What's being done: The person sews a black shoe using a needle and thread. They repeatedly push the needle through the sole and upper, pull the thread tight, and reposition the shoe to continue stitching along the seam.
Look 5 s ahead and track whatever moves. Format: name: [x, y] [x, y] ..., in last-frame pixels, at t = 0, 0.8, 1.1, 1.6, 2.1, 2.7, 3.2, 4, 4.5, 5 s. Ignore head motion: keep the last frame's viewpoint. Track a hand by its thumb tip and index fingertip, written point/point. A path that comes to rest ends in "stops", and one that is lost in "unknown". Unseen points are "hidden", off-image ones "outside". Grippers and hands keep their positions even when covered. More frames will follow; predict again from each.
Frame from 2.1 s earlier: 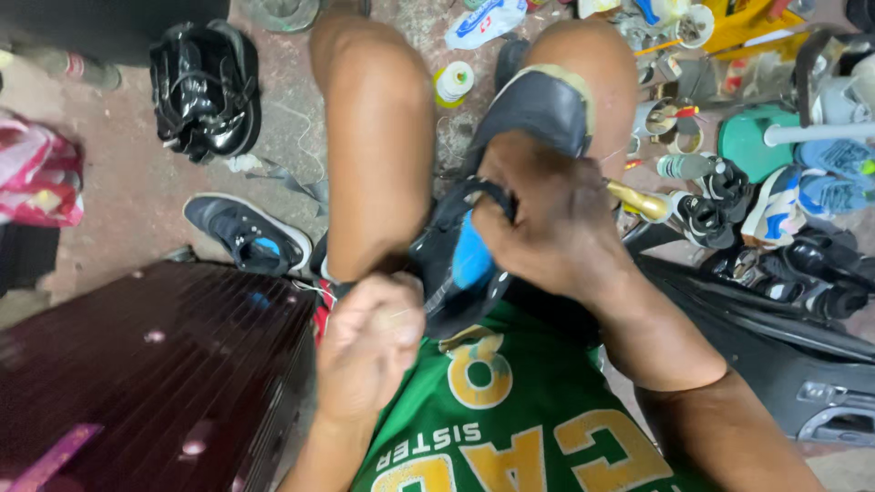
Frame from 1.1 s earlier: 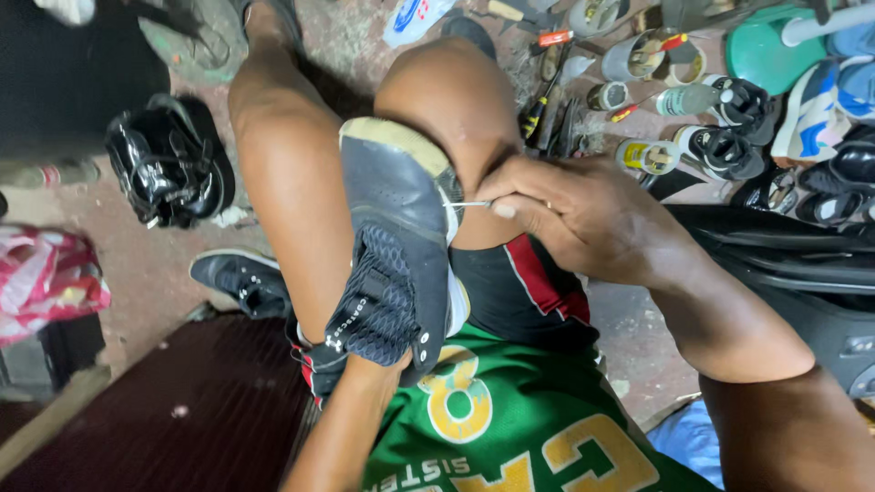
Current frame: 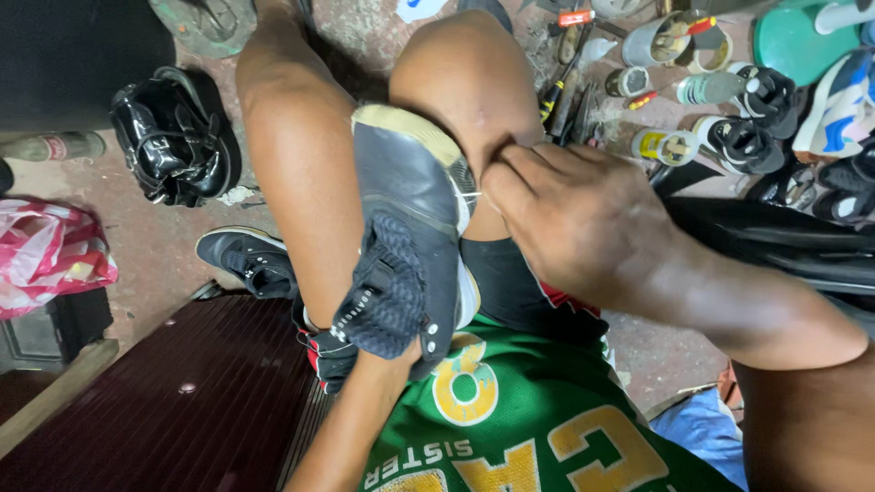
black sneaker with tan toe and white sole: [407, 239] [399, 232] [399, 237] [416, 202] [460, 239] [410, 225] [388, 225] [412, 253] [400, 246] [383, 241]
brass-handled stitching awl: [506, 194] [514, 172] [547, 145] [543, 187] [537, 208] [509, 220] [507, 217] [504, 211] [498, 189] [486, 189]
white sewing thread: [465, 195] [468, 184] [485, 171] [482, 181] [480, 191] [474, 227] [500, 176] [472, 228] [465, 176] [459, 180]
left hand: [386, 262]/[398, 233] [385, 266]/[396, 236] [386, 330]/[399, 309] [479, 252]/[464, 207] [450, 201]/[444, 189] [490, 240]/[469, 119] [490, 241]/[424, 107] [429, 259]/[404, 162] [367, 329]/[350, 331] [289, 360]/[283, 380]
right hand: [510, 202]/[504, 185] [479, 200]/[548, 177] [522, 164]/[594, 144] [522, 197]/[561, 179] [493, 222]/[497, 170] [484, 235]/[487, 214] [805, 66]/[804, 31] [510, 198]/[492, 163] [434, 240]/[447, 138] [417, 232]/[437, 138]

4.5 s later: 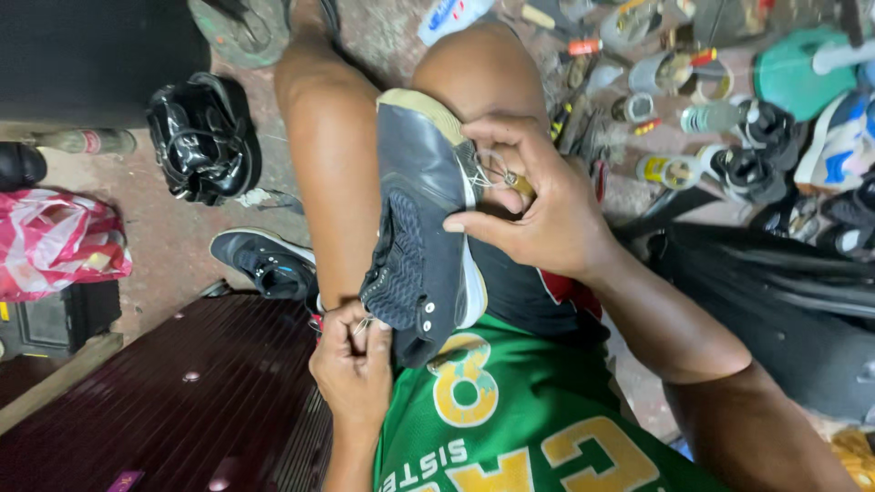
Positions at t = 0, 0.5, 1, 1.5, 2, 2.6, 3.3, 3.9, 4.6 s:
brass-handled stitching awl: [517, 182] [506, 182] [507, 186] [501, 182] [502, 183] [507, 188] [483, 193] [438, 177] [490, 133]
white sewing thread: [485, 174] [483, 175] [348, 327] [344, 336] [474, 173] [478, 183] [502, 124] [501, 110] [466, 166]
left hand: [381, 319]/[365, 319] [306, 342]/[298, 362] [337, 346]/[332, 386] [326, 384]/[318, 369] [398, 290]/[408, 282] [401, 296]/[399, 280] [398, 287]/[404, 283] [391, 299]/[386, 313] [395, 324]/[407, 283]
right hand: [455, 228]/[474, 132] [439, 221]/[464, 134] [437, 219]/[461, 133] [439, 219]/[464, 131] [438, 221]/[461, 130] [460, 220]/[481, 151] [437, 184]/[458, 192] [391, 153]/[416, 173] [487, 98]/[480, 124]

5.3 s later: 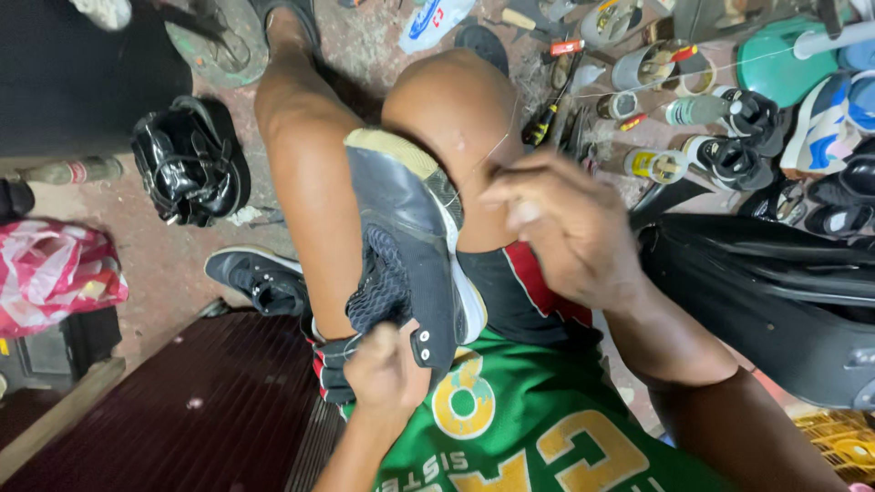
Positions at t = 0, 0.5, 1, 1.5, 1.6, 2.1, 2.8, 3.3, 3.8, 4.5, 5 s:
black sneaker with tan toe and white sole: [410, 249] [407, 248] [405, 247] [401, 245] [403, 247] [399, 248] [392, 241] [401, 250] [356, 259] [381, 283] [431, 272]
brass-handled stitching awl: [526, 212] [517, 226] [505, 219] [484, 212] [485, 207] [470, 197] [468, 200] [467, 203] [470, 227] hidden hidden
white sewing thread: [499, 144] [484, 157] [484, 157] [484, 157] [484, 157] [484, 157] [484, 157] [484, 157] [484, 157] [413, 285] [387, 341]
left hand: [385, 334]/[402, 272] [378, 313]/[409, 263] [412, 295]/[416, 257] [413, 296]/[421, 261] [414, 296]/[422, 262] [414, 296]/[421, 264] [418, 291]/[427, 268] [340, 384]/[361, 342] [277, 381]/[238, 371] [345, 361]/[320, 332] [272, 438]/[287, 431]
right hand: [516, 200]/[491, 186] [486, 215]/[468, 195] [477, 210]/[456, 190] [471, 214]/[446, 193] [480, 212]/[454, 194] [463, 202]/[438, 195] [421, 195]/[429, 189] [454, 230]/[431, 176] [337, 376]/[313, 342] [380, 273]/[387, 251] [436, 268]/[452, 260]

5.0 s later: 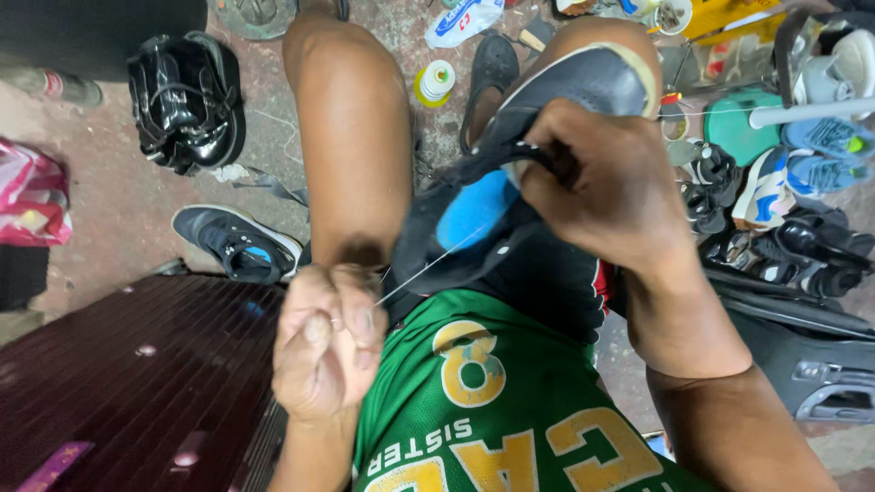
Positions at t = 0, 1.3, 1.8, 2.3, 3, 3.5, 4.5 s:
black sneaker with tan toe and white sole: [517, 171] [464, 200] [461, 191] [450, 196] [440, 210] stops
brass-handled stitching awl: hidden [618, 169] [632, 157] [641, 148] [615, 134] [598, 125] [586, 116]
white sewing thread: [417, 275] [566, 144] [568, 137] [503, 183] [508, 174] [512, 167] [507, 161]
left hand: [329, 312]/[345, 310] [443, 198]/[459, 195] [434, 181]/[453, 176] [418, 184]/[437, 174] [425, 201]/[446, 186] [420, 210]/[442, 197] [423, 221]/[436, 206]
right hand: [522, 168]/[543, 158] [618, 177]/[604, 168] [633, 171]/[616, 145] [638, 172]/[632, 149] [580, 161]/[588, 140] [566, 155]/[621, 134] [573, 142]/[609, 119]

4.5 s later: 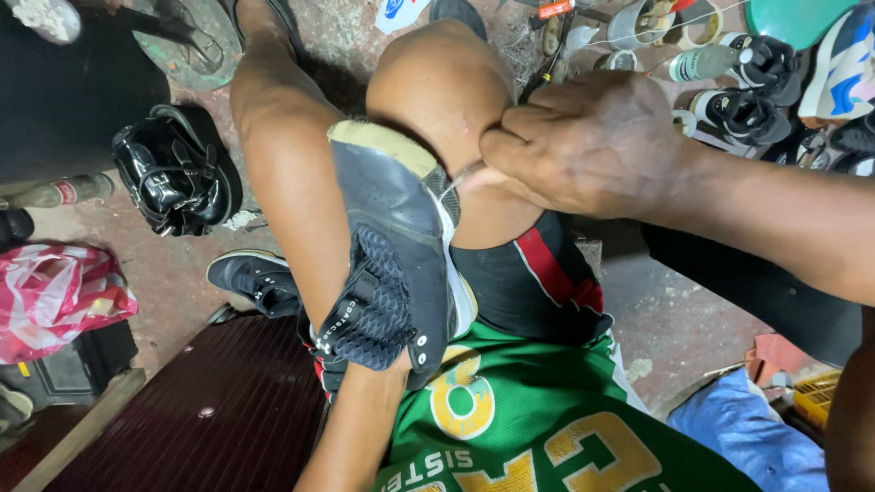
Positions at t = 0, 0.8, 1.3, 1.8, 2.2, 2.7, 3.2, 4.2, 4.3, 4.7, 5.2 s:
black sneaker with tan toe and white sole: [396, 249] [415, 246] [434, 261] [401, 246] [387, 255] [377, 260] [396, 266] [380, 270] [380, 266] [374, 261] [368, 265]
brass-handled stitching awl: [481, 168] [513, 197] [509, 198] [482, 218] [489, 217] [496, 217] [503, 216] [470, 203] [474, 200] [470, 198] [460, 211]
white sewing thread: [455, 182] [459, 190] [439, 202] [443, 233] [475, 171] [452, 167] [435, 219] [332, 372] [335, 385] [324, 381] [426, 195]
left hand: [385, 267]/[398, 243] [464, 255]/[446, 225] [413, 214]/[397, 192] [466, 240]/[407, 131] [461, 248]/[369, 137] [456, 247]/[353, 134] [461, 243]/[365, 120] [319, 385]/[321, 423] [320, 402]/[323, 427] [314, 421]/[300, 400] [373, 333]/[370, 346]
right hand: [482, 191]/[517, 155] [504, 218]/[543, 180] [465, 240]/[468, 178] [463, 237]/[464, 215] [695, 11]/[714, 17] [717, 40]/[750, 13] [517, 204]/[504, 168] [401, 257]/[404, 157] [405, 255]/[407, 153] [407, 251]/[411, 151] [398, 263]/[401, 161]

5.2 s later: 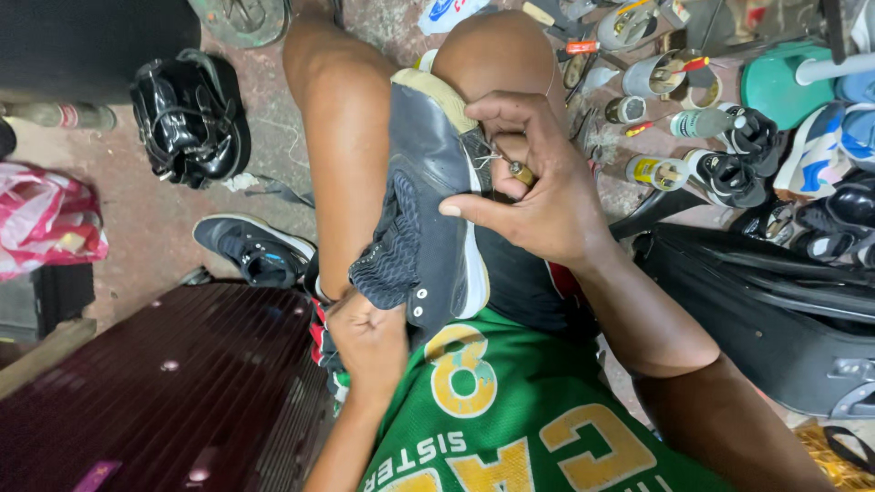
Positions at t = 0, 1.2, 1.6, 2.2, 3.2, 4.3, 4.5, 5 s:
brass-handled stitching awl: [520, 171] [532, 182] [533, 144] [572, 163] [481, 160] [744, 26] [660, 97] [534, 148]
white sewing thread: [481, 159] [496, 132] [492, 131] [498, 174] [508, 73] [544, 102] [507, 127] [546, 93]
left hand: [396, 287]/[390, 299] [408, 270]/[419, 259] [410, 265]/[421, 256] [400, 281]/[401, 254] [404, 290]/[400, 311] [390, 282]/[391, 229] [388, 272]/[391, 221] [386, 270]/[407, 224]
right hand: [448, 212]/[479, 115] [483, 227]/[510, 88] [466, 201]/[495, 82] [527, 167]/[537, 175] [431, 133]/[452, 142] [723, 27]/[700, 48] [620, 96]/[615, 85] [492, 153]/[503, 140]

